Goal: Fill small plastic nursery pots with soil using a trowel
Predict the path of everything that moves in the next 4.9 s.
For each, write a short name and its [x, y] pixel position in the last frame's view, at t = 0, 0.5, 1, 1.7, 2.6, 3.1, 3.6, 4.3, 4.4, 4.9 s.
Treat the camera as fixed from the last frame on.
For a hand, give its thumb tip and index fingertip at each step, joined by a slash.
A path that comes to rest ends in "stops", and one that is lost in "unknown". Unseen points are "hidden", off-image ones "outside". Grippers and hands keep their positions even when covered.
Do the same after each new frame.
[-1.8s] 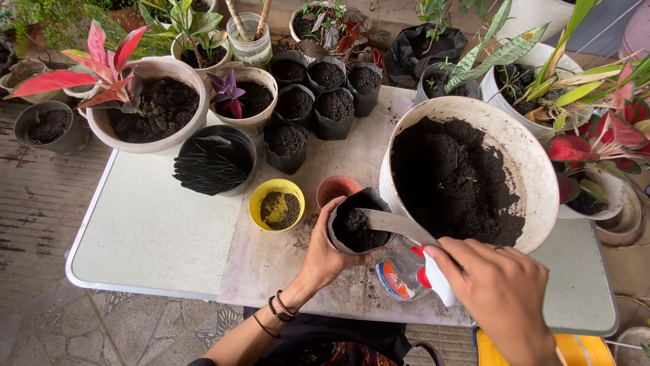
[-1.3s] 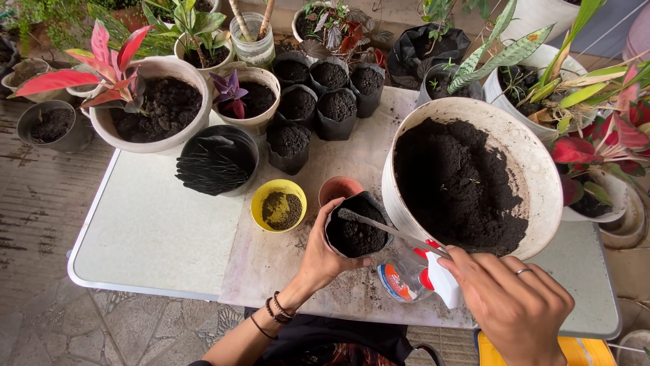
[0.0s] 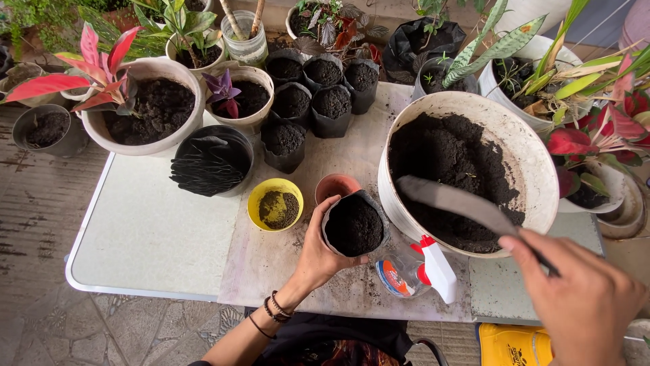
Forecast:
metal knife-like trowel: [481, 211] [453, 193] [476, 187] [464, 203] [495, 202] [411, 227] [407, 249] [401, 250] [401, 249] [415, 233]
right hand: [506, 238]/[522, 230] [457, 205]/[468, 214] [484, 202]/[496, 197] [470, 214]/[478, 210] [517, 224]/[525, 216] [428, 246]/[441, 243] [443, 264]/[459, 260] [420, 261]/[431, 257] [427, 260]/[436, 258] [448, 249]/[463, 248]

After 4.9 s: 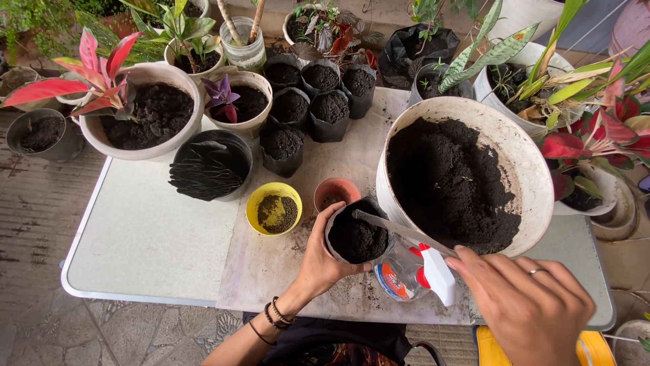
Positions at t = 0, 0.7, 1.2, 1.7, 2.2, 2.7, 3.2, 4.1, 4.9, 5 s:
metal knife-like trowel: [414, 236] [407, 246] [503, 175] [452, 183] [470, 203] [496, 202] [424, 231] [411, 256] [402, 259] [408, 258]
right hand: [447, 251]/[461, 251] [442, 257]/[451, 254] [520, 196]/[532, 198] [459, 191]/[464, 183] [484, 217]/[491, 213] [522, 224]/[528, 218] [446, 253]/[455, 241] [449, 267]/[457, 267] [437, 270]/[445, 268] [450, 269]/[453, 269]

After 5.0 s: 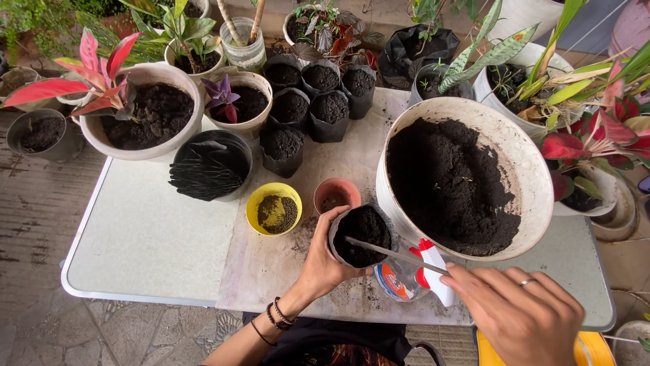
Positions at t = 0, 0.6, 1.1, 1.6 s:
metal knife-like trowel: [407, 258] [418, 242] [414, 234] [408, 256]
right hand: [450, 269]/[452, 270] [458, 260]/[469, 261] [447, 254]/[458, 251] [447, 271]/[456, 269]

